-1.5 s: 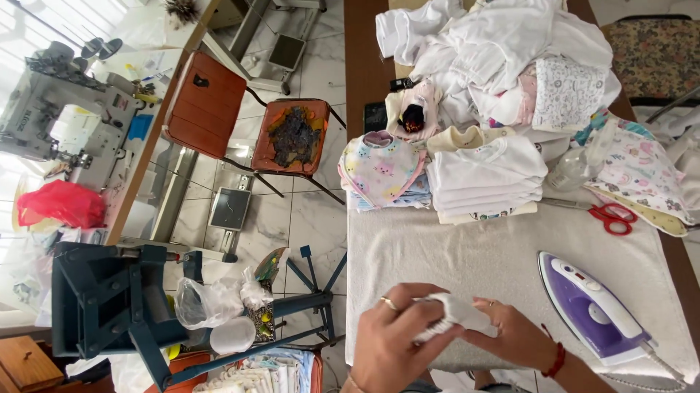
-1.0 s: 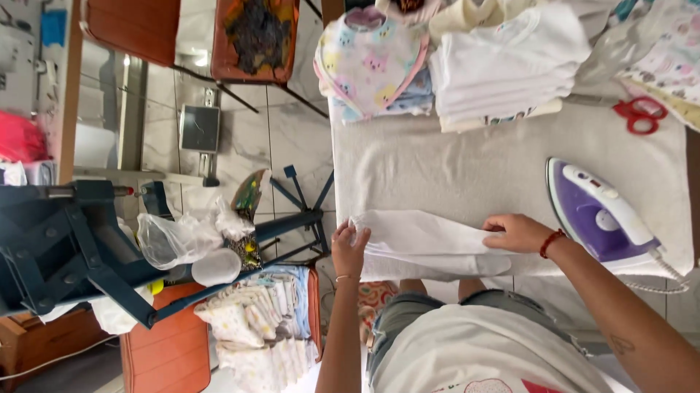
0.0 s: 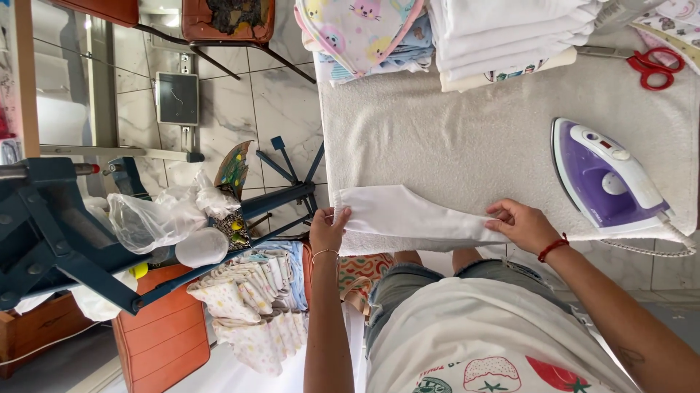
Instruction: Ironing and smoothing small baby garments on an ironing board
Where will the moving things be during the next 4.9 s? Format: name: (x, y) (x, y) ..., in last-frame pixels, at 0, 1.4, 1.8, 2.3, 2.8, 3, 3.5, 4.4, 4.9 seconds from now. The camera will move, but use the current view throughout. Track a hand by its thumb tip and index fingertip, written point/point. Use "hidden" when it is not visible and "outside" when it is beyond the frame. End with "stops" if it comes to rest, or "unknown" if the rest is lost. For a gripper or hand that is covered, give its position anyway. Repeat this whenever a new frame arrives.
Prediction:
white baby pants: (413, 216) (414, 206) (423, 212) (421, 211) (423, 223) (420, 214) (416, 214) (409, 212) (423, 205)
left hand: (350, 210)/(337, 214) (353, 211)/(348, 196) (325, 228)/(345, 220) (358, 208)/(350, 205) (350, 236)/(349, 244) (349, 213)/(342, 207) (347, 207)/(334, 216) (354, 221)/(343, 214) (399, 212)/(380, 187)
right hand: (486, 226)/(488, 212) (502, 210)/(506, 198) (526, 218)/(506, 214) (496, 206)/(496, 197) (512, 230)/(508, 223) (497, 206)/(498, 196) (495, 204)/(497, 194) (392, 218)/(370, 211) (402, 227)/(395, 212)

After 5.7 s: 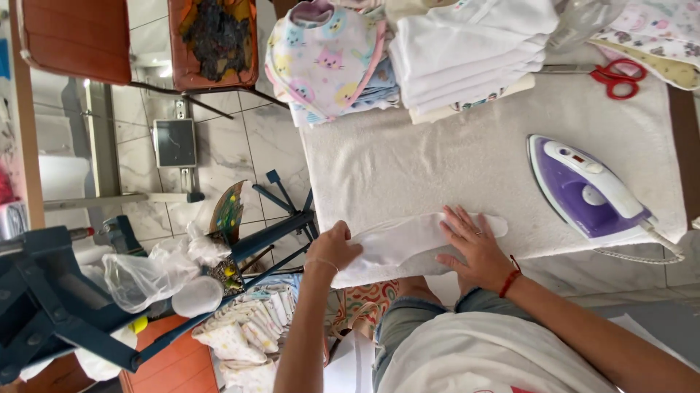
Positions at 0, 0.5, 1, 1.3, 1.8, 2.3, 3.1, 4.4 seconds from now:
white baby pants: (418, 237) (474, 238) (468, 236) (466, 233) (465, 233) (466, 234) (464, 239) (347, 33)
left hand: (364, 252)/(349, 243) (438, 235)/(444, 240) (460, 240)/(453, 208) (427, 223)/(420, 215) (424, 225)/(422, 219) (452, 234)/(425, 197) (375, 229)/(372, 225) (406, 220)/(409, 211)
right hand: (435, 260)/(438, 224) (499, 227)/(505, 212) (481, 233)/(471, 217) (465, 244)/(454, 226) (458, 246)/(448, 227) (475, 240)/(476, 209) (480, 242)/(492, 220) (355, 61)/(353, 52)

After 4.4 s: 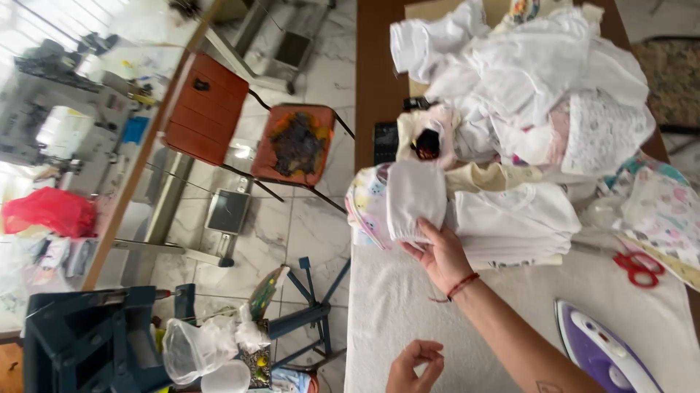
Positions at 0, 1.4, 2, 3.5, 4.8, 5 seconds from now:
white baby pants: (417, 200) (495, 138) (495, 180) stops
white footed baby pants: (530, 63) (530, 63) (548, 55) outside outside outside
left hand: (439, 357)/(441, 349) (515, 237)/(527, 219) (519, 271)/(531, 243) (506, 331)/(531, 305) outside outside
right hand: (420, 222)/(418, 213) (550, 110)/(550, 96) (546, 107)/(545, 116) outside outside/(476, 379) outside/(472, 385)

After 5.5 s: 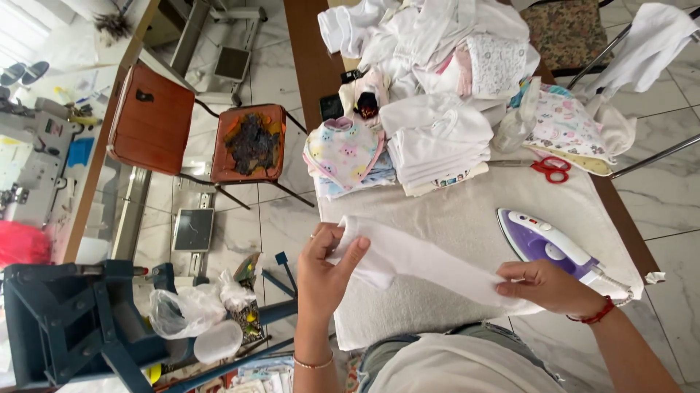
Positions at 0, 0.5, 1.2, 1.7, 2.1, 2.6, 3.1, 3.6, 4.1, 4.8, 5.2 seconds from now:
white footed baby pants: (410, 260) (412, 268) (399, 213) (399, 274) (390, 260) (392, 257) (392, 259) (390, 256) (394, 259) (383, 256) (389, 261)
purple and white iron: (547, 247) (547, 247) (547, 247) (547, 247) (547, 247) (547, 247) (547, 247) (547, 247) (547, 247) (450, 276) (466, 281)
left hand: (363, 240)/(342, 256) (353, 247)/(335, 265) (323, 225)/(327, 220) (350, 308)/(360, 301) (475, 285)/(464, 270) (442, 262)/(440, 267) (444, 260)/(442, 264) (448, 262)/(436, 264) (448, 301)/(447, 294) (358, 299)/(355, 302) (352, 294)/(351, 299)
right hand: (498, 287)/(512, 293) (503, 304)/(492, 292) (550, 220)/(538, 211) (504, 290)/(498, 285) (472, 266)/(467, 262) (458, 249)/(456, 246) (452, 259)/(456, 256) (455, 253)/(462, 248) (524, 230)/(545, 211) (427, 288)/(413, 268) (443, 295)/(424, 275)

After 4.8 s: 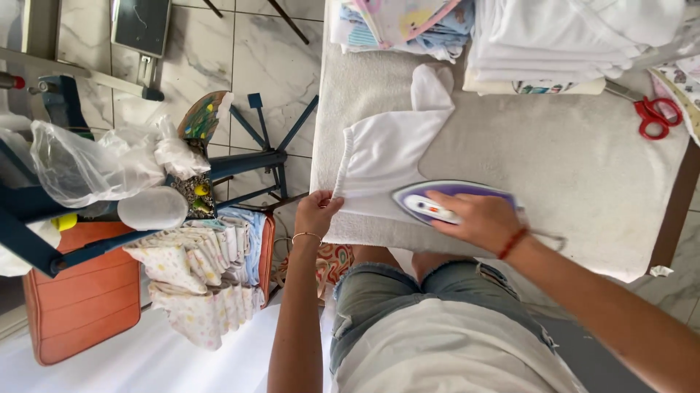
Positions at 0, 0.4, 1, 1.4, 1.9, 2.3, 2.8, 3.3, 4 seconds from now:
white footed baby pants: (388, 155) (393, 162) (389, 149) (393, 151) (392, 155) (402, 170) (395, 166) (396, 170) (420, 222)
purple and white iron: (457, 205) (471, 216) (424, 199) (410, 205) (437, 209) (572, 211) (585, 204) stops
left hand: (343, 198)/(338, 198) (336, 188)/(332, 191) (342, 194)/(336, 194) (341, 192)/(334, 194) (340, 193)/(332, 194) (414, 238)/(412, 202) (388, 240)/(374, 249) (340, 187)/(342, 190) (382, 250)/(374, 241)
right hand: (435, 222)/(428, 193) (450, 235)/(437, 205) (401, 219)/(398, 187) (383, 227)/(374, 197) (421, 228)/(418, 197) (555, 205)/(579, 175) (407, 209)/(407, 204) (429, 241)/(442, 250) (430, 223)/(426, 198)

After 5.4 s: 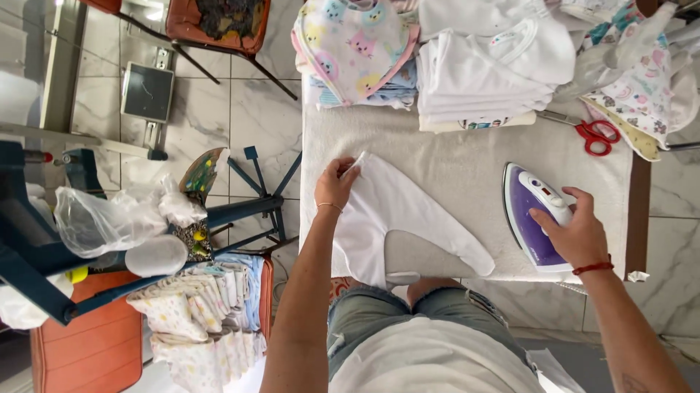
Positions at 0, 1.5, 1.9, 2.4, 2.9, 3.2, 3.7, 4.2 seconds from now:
white footed baby pants: (385, 213) (348, 214) (351, 212) (345, 213) (350, 222) (365, 221) (361, 225) (364, 228)
purple and white iron: (541, 218) (397, 190) (413, 178) (369, 212) (353, 222) (343, 215) (329, 225) (333, 221)
left hand: (356, 167)/(353, 161) (331, 207)/(319, 211) (320, 244)/(324, 256) (321, 255)/(326, 264) (359, 282)/(354, 281) (368, 281)/(364, 281) (366, 281)/(362, 281) (366, 280)/(358, 288)
right hand: (535, 211)/(567, 191) (378, 201)/(384, 172) (400, 195)/(391, 167) (370, 234)/(346, 219) (358, 237)/(335, 221) (349, 233)/(329, 212) (338, 247)/(317, 226) (335, 233)/(319, 208)

